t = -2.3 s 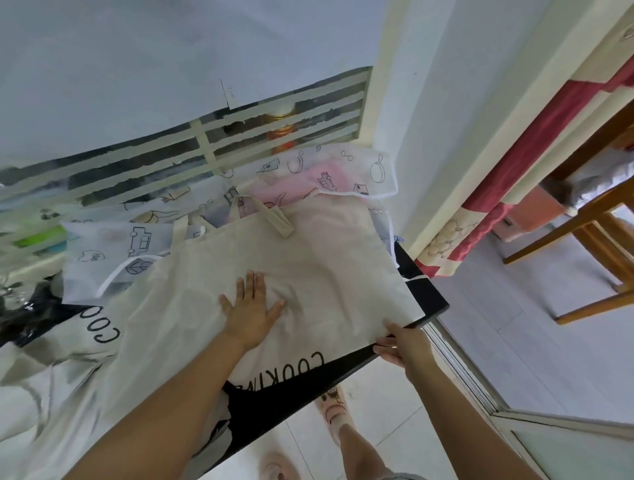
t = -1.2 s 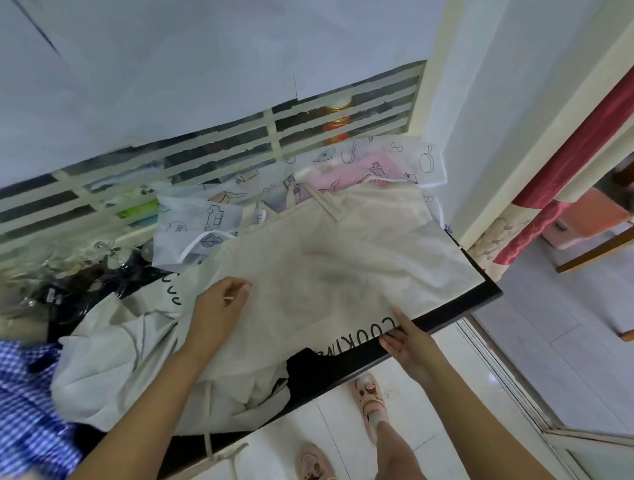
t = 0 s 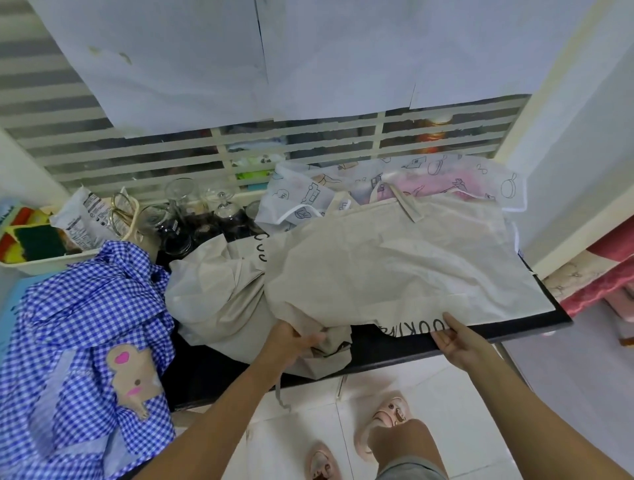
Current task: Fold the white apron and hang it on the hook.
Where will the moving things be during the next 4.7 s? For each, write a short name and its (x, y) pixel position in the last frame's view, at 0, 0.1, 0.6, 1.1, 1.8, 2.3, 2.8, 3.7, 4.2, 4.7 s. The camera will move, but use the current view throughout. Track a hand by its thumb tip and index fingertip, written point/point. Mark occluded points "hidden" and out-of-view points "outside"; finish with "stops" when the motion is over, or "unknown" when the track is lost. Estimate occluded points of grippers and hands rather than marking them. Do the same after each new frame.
white apron with COOKING and utensil print: (396, 267) (396, 266) (388, 282) (395, 293) (391, 298) (387, 293) (389, 293) (406, 297) (416, 301) (431, 324)
left hand: (325, 332)/(322, 328) (322, 327)/(320, 323) (270, 339)/(272, 330) (274, 343)/(275, 356) (365, 328)/(326, 290) (368, 325)/(327, 288) (365, 330)/(326, 290) (407, 326)/(414, 344) (318, 360)/(325, 366) (264, 429)/(264, 429)
right hand: (440, 317)/(441, 318) (443, 314)/(442, 317) (444, 338)/(442, 343) (454, 336)/(456, 339) (427, 283)/(421, 290) (398, 211)/(395, 215) (450, 233)/(443, 237) (511, 327)/(508, 326) (535, 321)/(535, 303) (559, 337)/(566, 326)

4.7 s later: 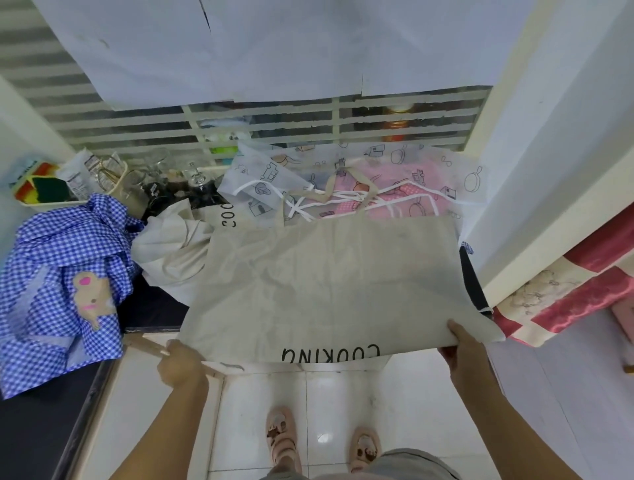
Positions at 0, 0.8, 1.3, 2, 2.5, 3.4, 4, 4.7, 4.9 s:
white apron with COOKING and utensil print: (332, 292) (330, 258) (334, 259) (329, 260) (321, 263) (331, 282) (332, 280) (336, 274) (315, 267)
left hand: (174, 350)/(182, 354) (204, 210)/(214, 213) (251, 232)/(243, 231) (224, 255)/(222, 262) (197, 261)/(200, 262) (238, 294)/(235, 294) (332, 295)/(314, 262) (343, 276)/(338, 262) (265, 249)/(267, 262)
right hand: (448, 320)/(456, 311) (449, 250)/(433, 249) (392, 269)/(404, 255) (367, 307)/(360, 276) (385, 310)/(368, 278) (395, 334)/(373, 303) (401, 307)/(403, 309) (424, 232)/(419, 239) (355, 229)/(361, 230)

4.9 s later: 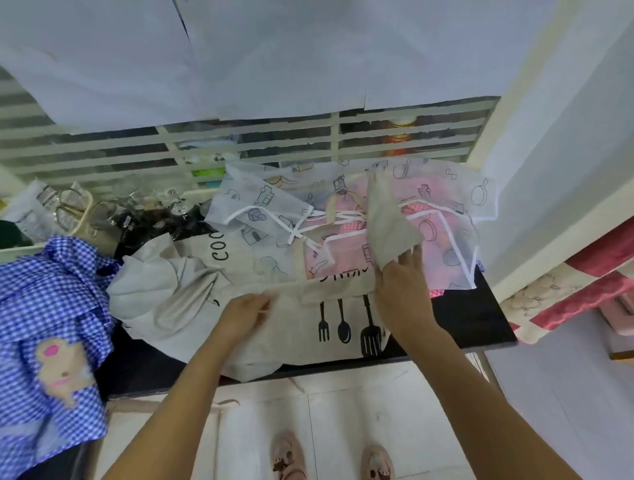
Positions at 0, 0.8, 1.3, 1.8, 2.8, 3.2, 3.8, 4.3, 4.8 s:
white apron with COOKING and utensil print: (332, 312) (296, 318) (298, 322) (300, 326) (335, 328) stops
left hand: (269, 292)/(273, 306) (236, 335)/(232, 341) (153, 295)/(143, 309) (203, 349)/(160, 341) (314, 393)/(328, 347) (308, 389)/(327, 343) (247, 287)/(251, 260) (246, 264)/(242, 271) (288, 237)/(297, 244)
right hand: (378, 270)/(381, 267) (365, 374)/(328, 318) (336, 368)/(336, 326) (341, 295)/(348, 294) (377, 385)/(399, 408) (371, 365)/(347, 331) (348, 342)/(345, 329) (340, 336)/(343, 318) (340, 338)/(344, 320)

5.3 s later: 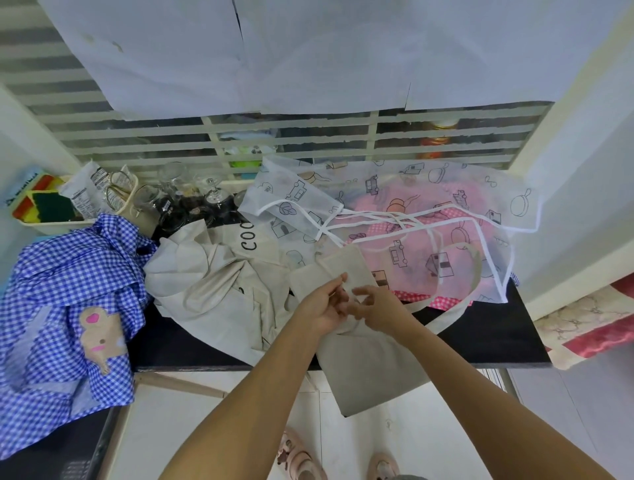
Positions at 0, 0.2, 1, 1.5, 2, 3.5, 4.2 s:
white apron with COOKING and utensil print: (362, 336) (362, 337) (359, 333) (361, 336) (362, 330) (339, 292) (341, 291)
left hand: (344, 280)/(348, 279) (341, 269)/(348, 275) (333, 310)/(324, 281) (356, 332)/(350, 294) (356, 330)/(346, 294) (293, 280)/(298, 287) (338, 315)/(322, 284)
right hand: (341, 304)/(349, 293) (350, 307)/(351, 310) (346, 295)/(339, 289) (350, 308)/(338, 309) (413, 399)/(371, 346) (345, 260)/(358, 259) (339, 262)/(331, 253)

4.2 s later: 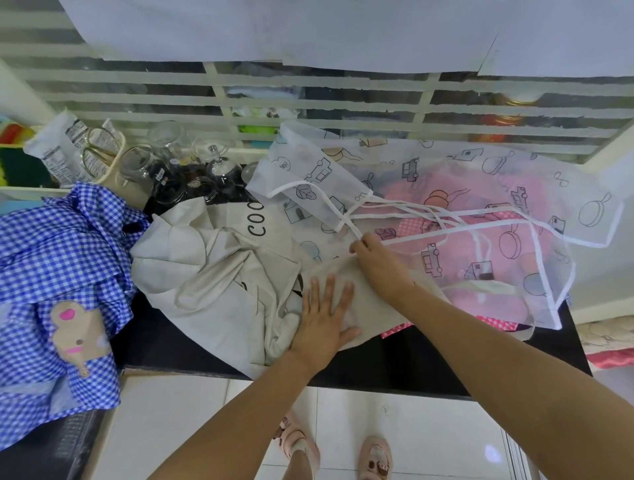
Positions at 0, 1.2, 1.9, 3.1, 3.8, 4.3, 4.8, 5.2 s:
white apron with COOKING and utensil print: (362, 297) (362, 290) (377, 352) (392, 366) (379, 325) (440, 352) (464, 347) (459, 335)
left hand: (357, 325)/(340, 284) (332, 331)/(344, 297) (350, 357)/(346, 354) (387, 377)/(382, 358) (396, 333)/(387, 329) (426, 329)/(451, 362) (438, 325)/(459, 337) (436, 325)/(471, 322)
right hand: (362, 262)/(354, 251) (382, 326)/(367, 287) (407, 343)/(411, 348) (455, 369)/(451, 369) (528, 298)/(532, 247) (417, 391)/(408, 366) (468, 438)/(426, 391) (450, 349)/(459, 357)

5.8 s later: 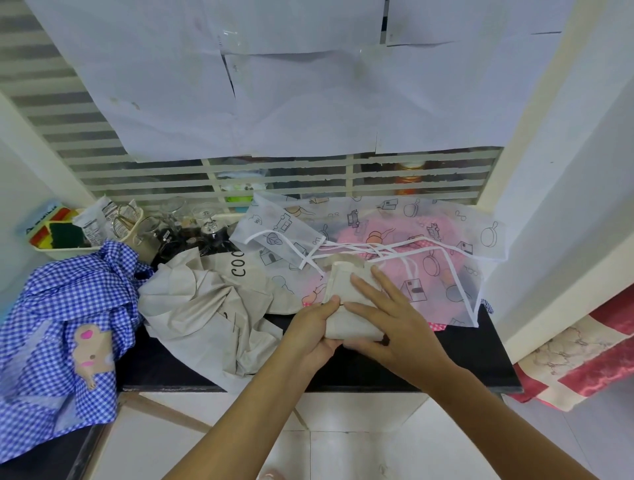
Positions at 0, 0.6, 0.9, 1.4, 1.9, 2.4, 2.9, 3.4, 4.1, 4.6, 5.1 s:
white apron with COOKING and utensil print: (352, 302) (360, 310) (363, 310) (351, 316) (338, 331) (321, 296) (267, 269) (308, 288) (317, 260) (374, 229) (374, 136)
left hand: (343, 300)/(351, 297) (359, 314)/(376, 305) (352, 308)/(378, 297) (348, 303)/(354, 293) (331, 313)/(335, 312) (321, 290)/(327, 284) (262, 261)/(268, 258) (309, 287)/(310, 283) (315, 246)/(321, 245) (372, 194)/(398, 218) (394, 68)/(400, 111)
right hand: (345, 330)/(344, 304) (359, 340)/(364, 311) (361, 307)/(374, 302) (362, 300)/(371, 309) (349, 287)/(340, 292) (366, 303)/(357, 308) (401, 293)/(384, 289) (366, 294)/(342, 291) (370, 281)/(348, 275) (400, 230)/(395, 216) (478, 9)/(445, 31)

